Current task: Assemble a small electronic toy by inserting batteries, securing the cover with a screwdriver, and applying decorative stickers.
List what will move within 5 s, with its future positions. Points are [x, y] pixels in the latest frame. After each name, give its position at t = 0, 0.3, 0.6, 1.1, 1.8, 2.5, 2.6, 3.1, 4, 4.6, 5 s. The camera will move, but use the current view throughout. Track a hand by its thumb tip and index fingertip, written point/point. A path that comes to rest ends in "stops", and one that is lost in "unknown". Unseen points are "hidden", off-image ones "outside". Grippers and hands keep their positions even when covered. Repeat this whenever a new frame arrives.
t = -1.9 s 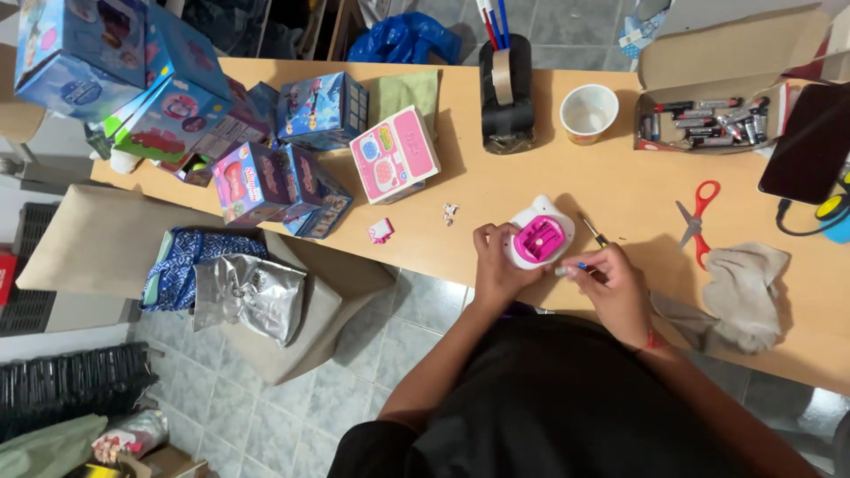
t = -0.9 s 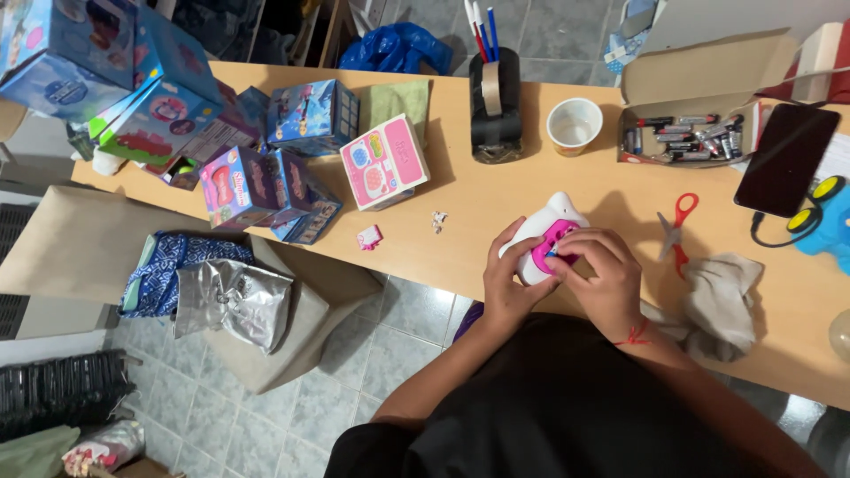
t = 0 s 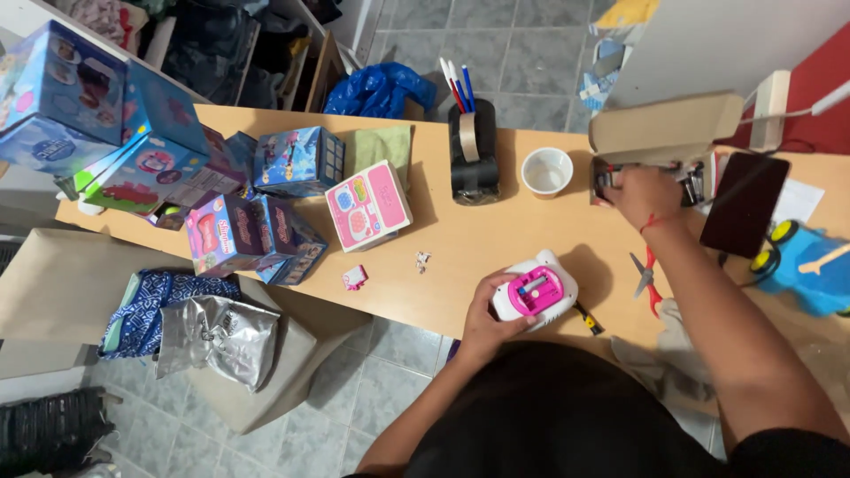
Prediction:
white and pink cat-shaped pop-it game toy: [535, 292] [535, 283] [527, 283] [532, 286] [518, 282] [519, 314] [516, 308] [508, 275] [509, 269] [504, 267] [504, 265]
silver and blue battery: [531, 285] [531, 277] [523, 278] [532, 282] [516, 285] [505, 301] [503, 296] [497, 272] [512, 278] [504, 274] [507, 273]
silver and blue battery: hidden hidden hidden [556, 294] [520, 293] [509, 308] [506, 304] [503, 277] [517, 282] [511, 278] [513, 276]
silver and blue battery: hidden hidden hidden hidden hidden hidden hidden [627, 171] [527, 288] [556, 292] [531, 296]
left hand: [537, 321]/[512, 277] [539, 313]/[514, 272] [529, 310]/[508, 272] [538, 317]/[512, 275] [526, 319]/[498, 279] [495, 309]/[493, 299] [500, 307]/[491, 292] [497, 284]/[482, 272] [512, 296]/[479, 273] stops
right hand: [604, 192]/[616, 194] [609, 189]/[613, 192] [603, 191]/[629, 190] [571, 294]/[568, 280] [532, 298]/[529, 270] [632, 181]/[629, 184] [605, 184]/[612, 193] [620, 189]/[631, 190] [518, 310]/[521, 292] [557, 292]/[542, 284] [540, 303]/[528, 289]

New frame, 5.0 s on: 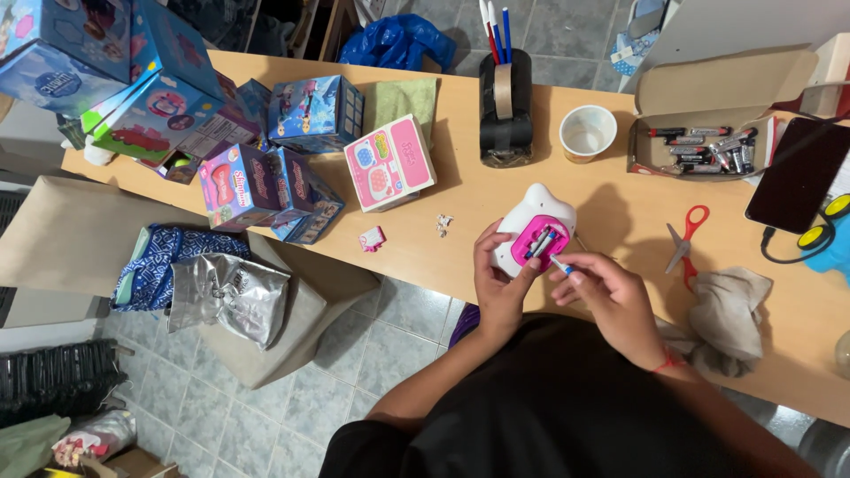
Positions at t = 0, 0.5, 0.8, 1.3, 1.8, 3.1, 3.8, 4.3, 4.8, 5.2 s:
white and pink cat-shaped pop-it game toy: [534, 232] [552, 240] [553, 248] [559, 236] [579, 265] [567, 270] [573, 257] [562, 251] [538, 245] [540, 247]
silver and blue battery: [537, 240] [552, 251] [557, 257] hidden hidden hidden hidden hidden hidden hidden
silver and blue battery: [543, 244] [557, 255] [562, 262] hidden hidden hidden hidden hidden hidden hidden
left hand: [537, 259]/[506, 239] [550, 271]/[522, 248] [554, 277]/[525, 252] [540, 280]/[515, 232] [528, 262]/[541, 242] [554, 268]/[525, 228] [522, 240]/[522, 212] [522, 248]/[521, 223] [500, 243]/[504, 225] [501, 244]/[505, 226]
right hand: [572, 274]/[558, 259] [556, 280]/[568, 261] [573, 261]/[614, 216] [537, 303]/[591, 217] [614, 279]/[595, 222] [578, 300]/[588, 230] [632, 243]/[578, 227] [611, 240]/[593, 228] [575, 234]/[560, 225] [578, 238]/[563, 229]

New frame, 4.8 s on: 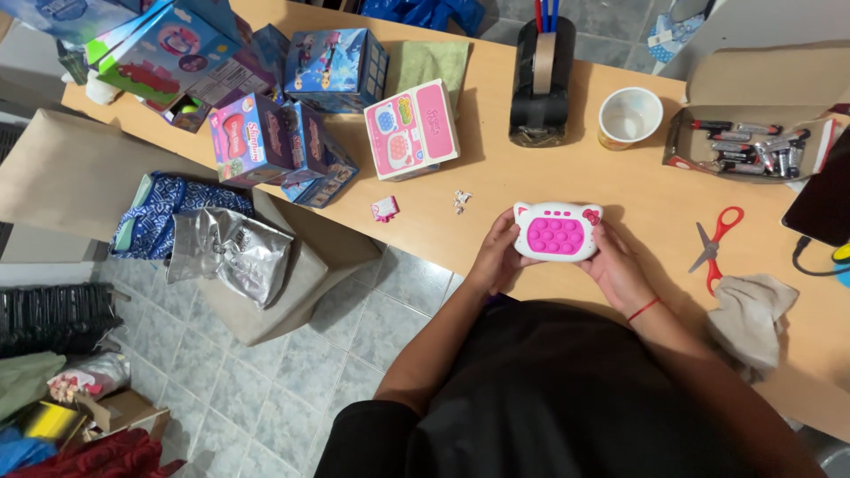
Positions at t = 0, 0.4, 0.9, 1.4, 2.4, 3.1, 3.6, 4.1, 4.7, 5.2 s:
white and pink cat-shaped pop-it game toy: [556, 231] [557, 233] [558, 234] [566, 237] [566, 247] stops
left hand: [517, 225]/[523, 207] [518, 226]/[523, 208] [518, 226]/[524, 207] [524, 230]/[528, 211] [532, 237]/[534, 215] stops
right hand: [597, 224]/[582, 212] [599, 228]/[584, 217] [598, 230]/[584, 216] [596, 228]/[595, 208] [587, 230]/[595, 224] stops

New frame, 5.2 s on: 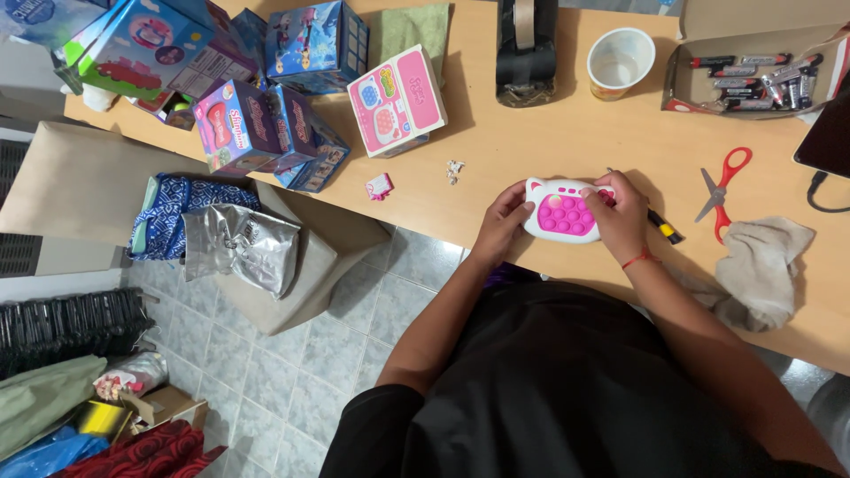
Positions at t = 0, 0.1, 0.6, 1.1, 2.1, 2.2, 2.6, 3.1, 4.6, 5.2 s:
left hand: [532, 203]/[533, 181] [533, 202]/[533, 180] [532, 204]/[534, 184] [564, 195]/[543, 184] [561, 193]/[542, 185] [560, 193]/[540, 184] [553, 185]/[536, 180] stops
right hand: [587, 190]/[595, 184] [587, 189]/[595, 183] [585, 191]/[594, 183] [592, 194]/[591, 186] [604, 190]/[592, 187] [602, 190]/[593, 187] [597, 196]/[598, 177] stops

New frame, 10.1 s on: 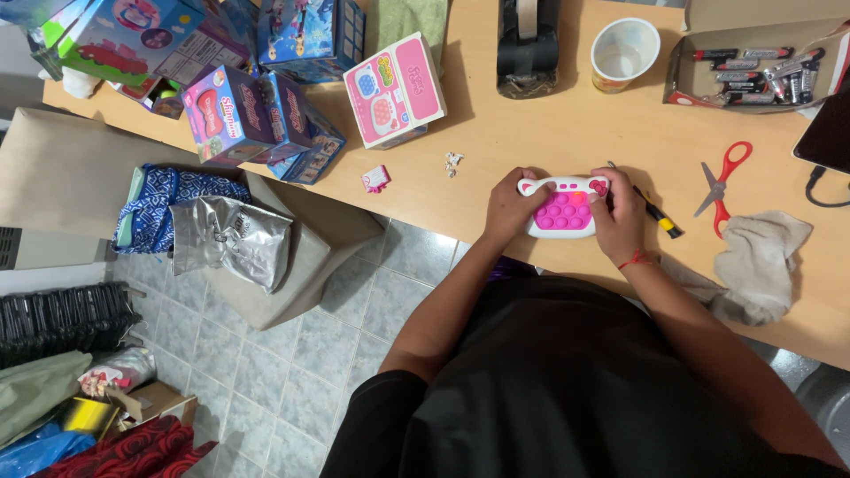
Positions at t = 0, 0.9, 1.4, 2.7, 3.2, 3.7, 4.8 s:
right hand: [593, 194]/[594, 173] [594, 195]/[596, 172] [594, 194]/[595, 172] [593, 195]/[595, 173] [594, 193]/[595, 172] [594, 193]/[596, 171] [568, 198]/[591, 172]

